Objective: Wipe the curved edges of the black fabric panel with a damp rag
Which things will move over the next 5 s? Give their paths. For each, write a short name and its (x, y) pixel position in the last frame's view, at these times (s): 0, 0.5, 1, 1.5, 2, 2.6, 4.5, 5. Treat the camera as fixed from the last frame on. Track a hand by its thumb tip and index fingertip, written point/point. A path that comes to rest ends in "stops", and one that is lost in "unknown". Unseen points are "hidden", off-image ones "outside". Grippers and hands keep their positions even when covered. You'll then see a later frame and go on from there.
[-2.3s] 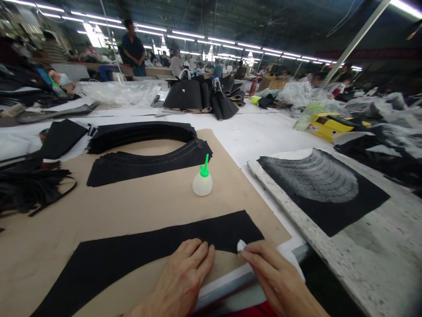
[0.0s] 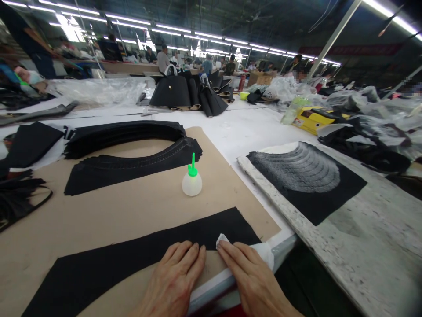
white rag: (245, 251) (282, 281) (296, 295) (307, 308) outside outside outside (280, 284)
squeeze bottle with green nozzle: (192, 181) (192, 181) (196, 180) (240, 227) (247, 230) (263, 232) (262, 225) (217, 189)
left hand: (191, 263)/(207, 248) (183, 227)/(185, 217) (202, 188)/(196, 170) (223, 230)/(250, 217) (233, 230)/(259, 226) (261, 240)/(282, 239) (247, 221)/(269, 214) (220, 199)/(216, 181)
right hand: (250, 271)/(222, 247) (281, 262)/(268, 250) (289, 257)/(271, 256) (291, 274)/(273, 259) (314, 291)/(285, 272) (316, 294)/(286, 279) (315, 289)/(290, 276) unknown

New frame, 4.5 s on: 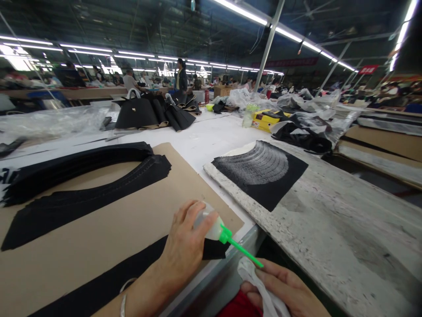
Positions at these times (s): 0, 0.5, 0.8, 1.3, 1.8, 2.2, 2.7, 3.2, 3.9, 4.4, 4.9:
white rag: (264, 291) (233, 274) (218, 267) (198, 256) (219, 252) (232, 255) (231, 257) (230, 256) (209, 258) (220, 255) (228, 257)
squeeze bottle with green nozzle: (212, 225) (182, 201) stops
left hand: (202, 225)/(217, 213) (186, 210)/(181, 193) (172, 231)/(180, 219) (169, 283)/(186, 266) (168, 284)/(186, 259) (166, 284)/(186, 259) (166, 285)/(186, 259) stops

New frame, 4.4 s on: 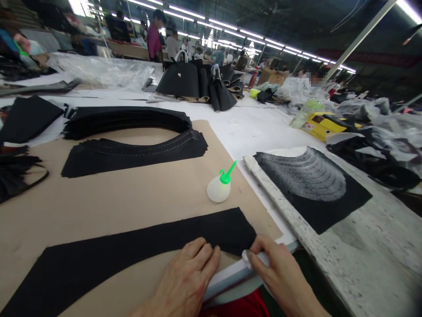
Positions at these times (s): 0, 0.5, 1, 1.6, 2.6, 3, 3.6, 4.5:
white rag: (255, 259) (263, 264) (214, 244) (206, 248) (193, 247) (217, 244) (193, 246) (217, 245)
left hand: (202, 270)/(220, 250) (200, 269)/(219, 250) (182, 261)/(200, 246) (164, 272)/(185, 251) (158, 275)/(177, 257) (156, 275)/(176, 257) (158, 274)/(176, 257) (154, 276)/(176, 255)
right hand: (250, 252)/(253, 262) (256, 256)/(261, 268) (209, 237)/(210, 247) (202, 241)/(205, 250) (193, 239)/(195, 247) (208, 236)/(212, 244) (192, 238)/(196, 247) (217, 243)/(219, 250)

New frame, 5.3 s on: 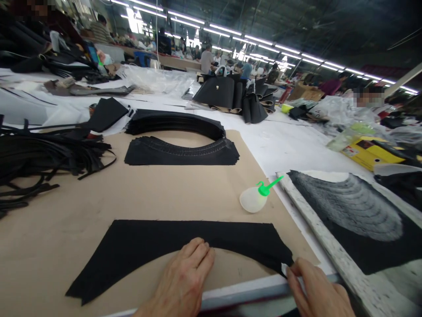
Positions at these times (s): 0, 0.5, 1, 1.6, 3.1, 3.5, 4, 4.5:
white rag: (290, 274) (277, 268) (230, 257) (165, 242) (208, 242) (175, 243) (191, 242) (230, 245)
left hand: (195, 271)/(217, 251) (195, 269)/(217, 251) (180, 257)/(194, 251) (128, 267)/(147, 254) (115, 286)/(145, 257) (113, 286)/(146, 257) (114, 285)/(146, 257) (117, 282)/(146, 258)
right hand: (280, 269)/(285, 278) (275, 270)/(276, 277) unknown

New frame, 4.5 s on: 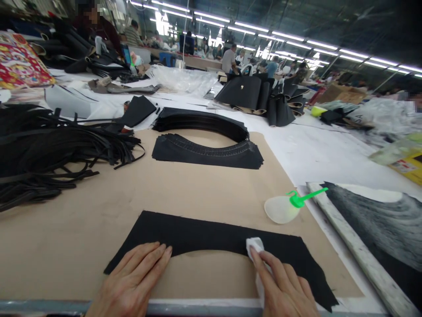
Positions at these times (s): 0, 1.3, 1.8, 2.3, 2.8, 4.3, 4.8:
white rag: (257, 255) (291, 267) (200, 262) (266, 256) (368, 281) (348, 262) (266, 265)
left hand: (149, 271)/(173, 253) (149, 271)/(170, 249) (175, 266)/(191, 253) (167, 271)/(189, 256) (170, 274)/(189, 256) unknown
right hand: (274, 285)/(251, 250) (294, 259)/(285, 249) (204, 242)/(194, 245) (261, 244)/(257, 248) (353, 266)/(351, 267) (365, 259)/(359, 253) (274, 260)/(266, 260)

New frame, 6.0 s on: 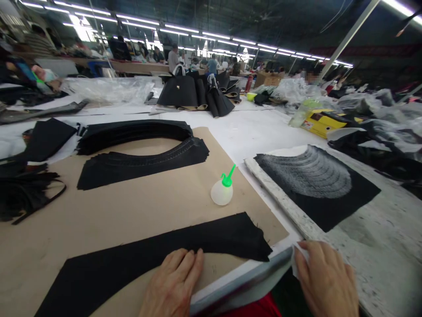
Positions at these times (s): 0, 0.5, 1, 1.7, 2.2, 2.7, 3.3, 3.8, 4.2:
white rag: (298, 260) (231, 274) (130, 295) outside (79, 297) (88, 294) (94, 294) (100, 300) (94, 304)
left hand: (184, 272)/(204, 250) (199, 274)/(204, 255) outside/(74, 307) outside/(77, 312) outside/(77, 313) outside/(74, 314) outside/(75, 314) outside/(71, 316) outside/(74, 315)

